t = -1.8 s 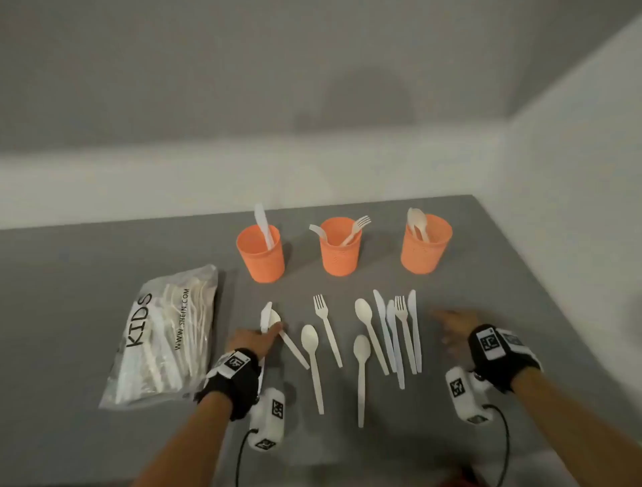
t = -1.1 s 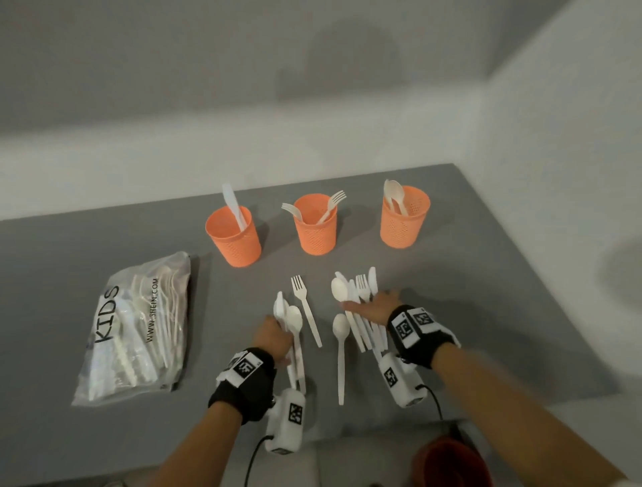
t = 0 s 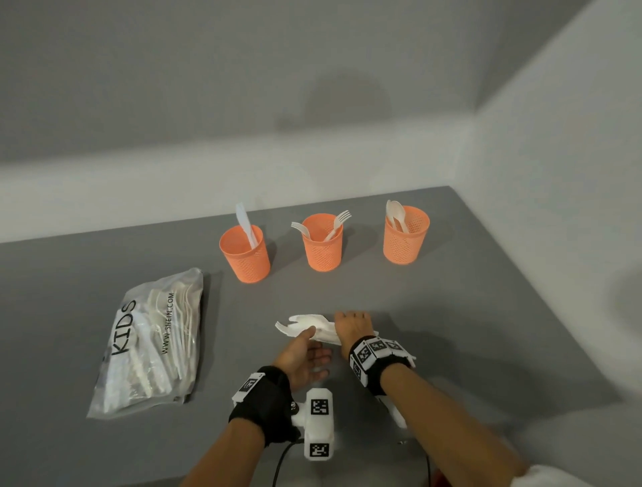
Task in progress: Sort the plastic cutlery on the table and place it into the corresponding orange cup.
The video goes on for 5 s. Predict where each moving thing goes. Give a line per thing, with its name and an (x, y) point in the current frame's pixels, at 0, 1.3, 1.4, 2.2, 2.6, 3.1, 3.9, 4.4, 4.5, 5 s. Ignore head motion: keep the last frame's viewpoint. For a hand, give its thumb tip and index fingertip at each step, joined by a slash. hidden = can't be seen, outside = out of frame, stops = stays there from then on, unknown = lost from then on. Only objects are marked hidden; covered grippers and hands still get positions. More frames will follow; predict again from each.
bunch of mixed white plastic cutlery: (321, 329) (330, 278) (327, 282) (329, 280) (344, 271) (352, 279) (357, 282) (342, 272) (341, 271) (335, 273)
bunch of white plastic knives: hidden hidden hidden hidden (289, 229) (300, 247) (251, 233) (284, 240) (278, 240) (259, 244)
left hand: (315, 327)/(329, 343) (317, 296)/(342, 303) (313, 296)/(336, 319) (320, 266)/(314, 272) (280, 216)/(288, 222) (318, 239)/(317, 246) (260, 207)/(262, 214) (297, 223)/(299, 227) (285, 220)/(288, 223) (250, 225)/(265, 228)
right hand: (347, 341)/(342, 318) (301, 290)/(310, 280) (300, 293)/(304, 288) (310, 299)/(311, 292) (322, 277)/(327, 281) (334, 275)/(327, 279) (341, 293)/(348, 296) (328, 266)/(319, 274) (333, 257)/(317, 271) (317, 270)/(315, 277)

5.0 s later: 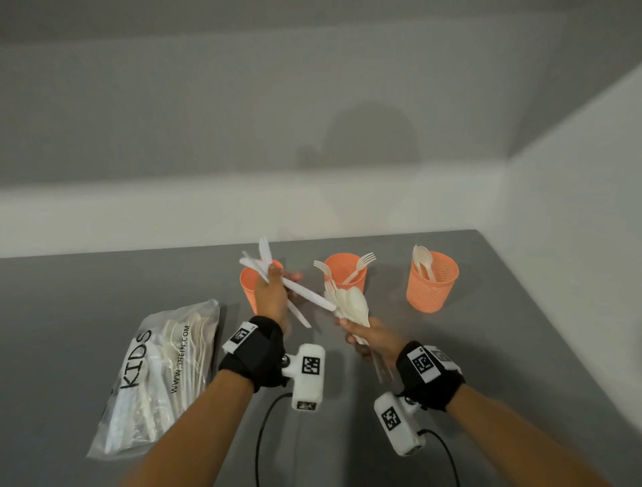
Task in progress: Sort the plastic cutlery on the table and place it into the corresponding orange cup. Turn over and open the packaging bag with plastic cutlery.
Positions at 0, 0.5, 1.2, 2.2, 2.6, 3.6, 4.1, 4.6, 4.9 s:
bunch of mixed white plastic cutlery: (357, 321) (370, 298) (352, 310) (375, 310) (396, 309) (426, 259) (431, 266) stops
bunch of white plastic knives: (281, 284) (249, 241) (264, 264) stops
bunch of white plastic forks: hidden hidden hidden (331, 300) (352, 307) (348, 260) (352, 266) stops
left hand: (274, 264)/(289, 268) (252, 213)/(256, 240) (326, 270)/(333, 282) (350, 287)/(350, 289) (356, 287)/(361, 296) (356, 244)/(349, 239) (340, 232)/(337, 222) unknown
right hand: (339, 317)/(336, 323) (355, 288)/(347, 301) (335, 301)/(325, 306) (360, 297)/(355, 310) (381, 299)/(377, 309) (419, 246)/(429, 239) (432, 231)/(431, 220) unknown

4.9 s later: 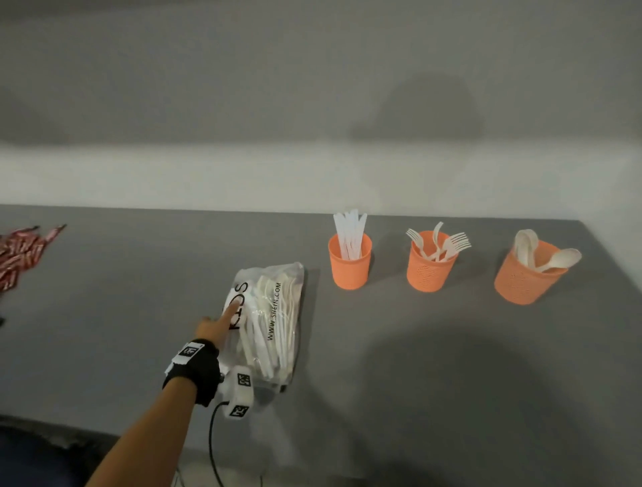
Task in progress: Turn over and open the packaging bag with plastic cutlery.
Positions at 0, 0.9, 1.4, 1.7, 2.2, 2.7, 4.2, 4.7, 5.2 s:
clear plastic cutlery bag: hidden hidden hidden hidden hidden hidden hidden (550, 360) (501, 333)

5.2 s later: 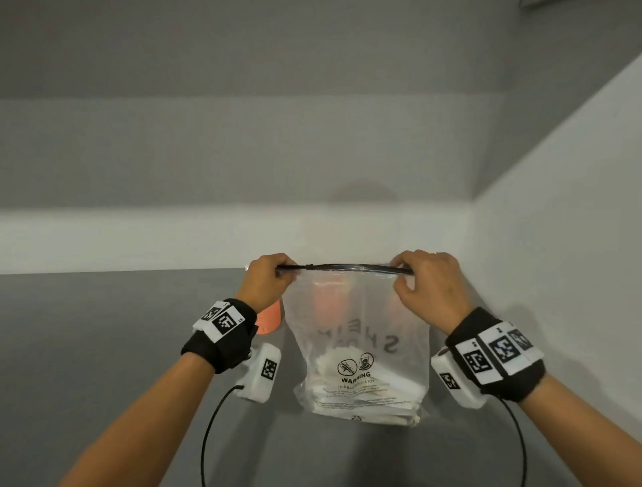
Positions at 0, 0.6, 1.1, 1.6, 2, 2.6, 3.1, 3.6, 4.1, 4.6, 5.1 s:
clear plastic cutlery bag: (356, 344) (353, 345) (367, 346) (373, 349) (367, 361) (360, 369) (351, 374) (347, 383) (342, 384) (345, 371) (345, 383)
left hand: (292, 273)/(298, 270) (278, 271)/(289, 275) (336, 260)/(315, 282) (361, 274)/(356, 279) (339, 324)/(326, 311) (317, 324)/(317, 328) (301, 326)/(314, 341) (333, 389)/(318, 399) (287, 345)/(308, 351) (315, 340)/(300, 355) (301, 355)/(302, 362)
right hand: (397, 273)/(389, 263) (358, 261)/(359, 262) (439, 274)/(437, 274) (411, 285)/(427, 281) (429, 290)/(418, 285) (396, 341)/(397, 351) (381, 343)/(388, 361) (404, 343)/(395, 339) (357, 395)/(370, 402) (401, 344)/(377, 344) (382, 360)/(397, 376)

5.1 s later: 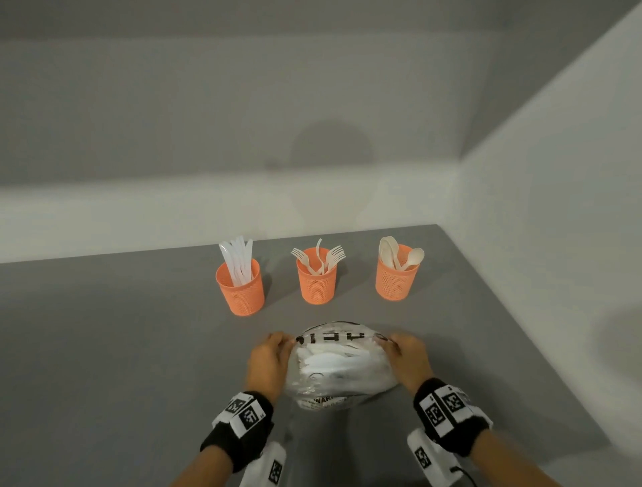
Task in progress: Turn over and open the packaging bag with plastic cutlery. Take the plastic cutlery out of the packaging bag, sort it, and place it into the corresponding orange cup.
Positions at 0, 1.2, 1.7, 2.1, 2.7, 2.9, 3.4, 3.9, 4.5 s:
clear plastic cutlery bag: (339, 365) (327, 345) (326, 356) (320, 357) (328, 354) (356, 351) (430, 353) (428, 350) (438, 346)
bunch of white plastic knives and spoons: hidden hidden (317, 346) (312, 349) (323, 341) (350, 336) (418, 330) (422, 314) (385, 257)
left hand: (291, 339)/(292, 347) (278, 361)/(289, 354) (291, 358)/(298, 335) (275, 363)/(294, 325) (285, 348)/(303, 322) (316, 339)/(327, 311) (389, 327)/(398, 295) (385, 319)/(392, 290) (333, 288)/(357, 299)
right hand: (376, 337)/(394, 354) (385, 375)/(366, 354) (344, 350)/(341, 336) (332, 371)/(326, 328) (339, 368)/(338, 343) (365, 366)/(360, 333) (427, 362)/(429, 330) (418, 342)/(428, 328) (363, 262)/(370, 260)

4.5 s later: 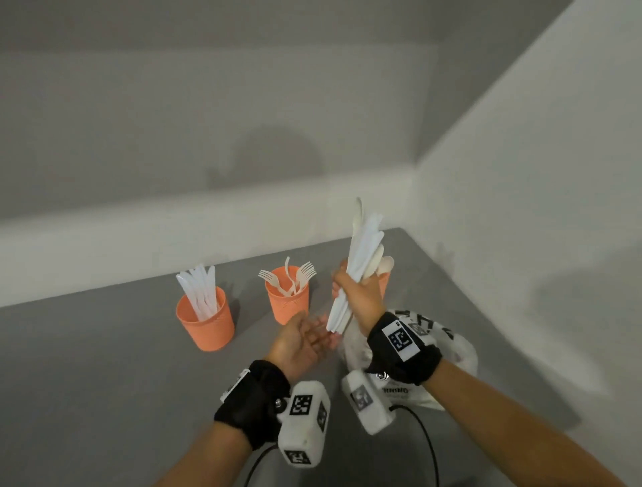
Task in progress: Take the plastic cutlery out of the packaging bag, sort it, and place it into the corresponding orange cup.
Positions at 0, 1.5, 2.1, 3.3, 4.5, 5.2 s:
bunch of white plastic knives and spoons: (356, 273) (257, 322) (278, 316) (267, 307) (276, 299) (285, 302)
bunch of white plastic knives: hidden hidden (215, 334) (189, 288) stops
bunch of white plastic knives: hidden hidden hidden hidden (212, 269) (149, 269)
left hand: (306, 310)/(332, 318) (248, 307)/(255, 311) (200, 289)/(214, 301) (237, 282)/(239, 288) (225, 260)/(228, 267) (157, 250)/(161, 262)
right hand: (334, 280)/(341, 279) (250, 312)/(237, 333) (265, 314)/(258, 324) (257, 308)/(246, 313) (267, 286)/(270, 301) (285, 283)/(275, 308)

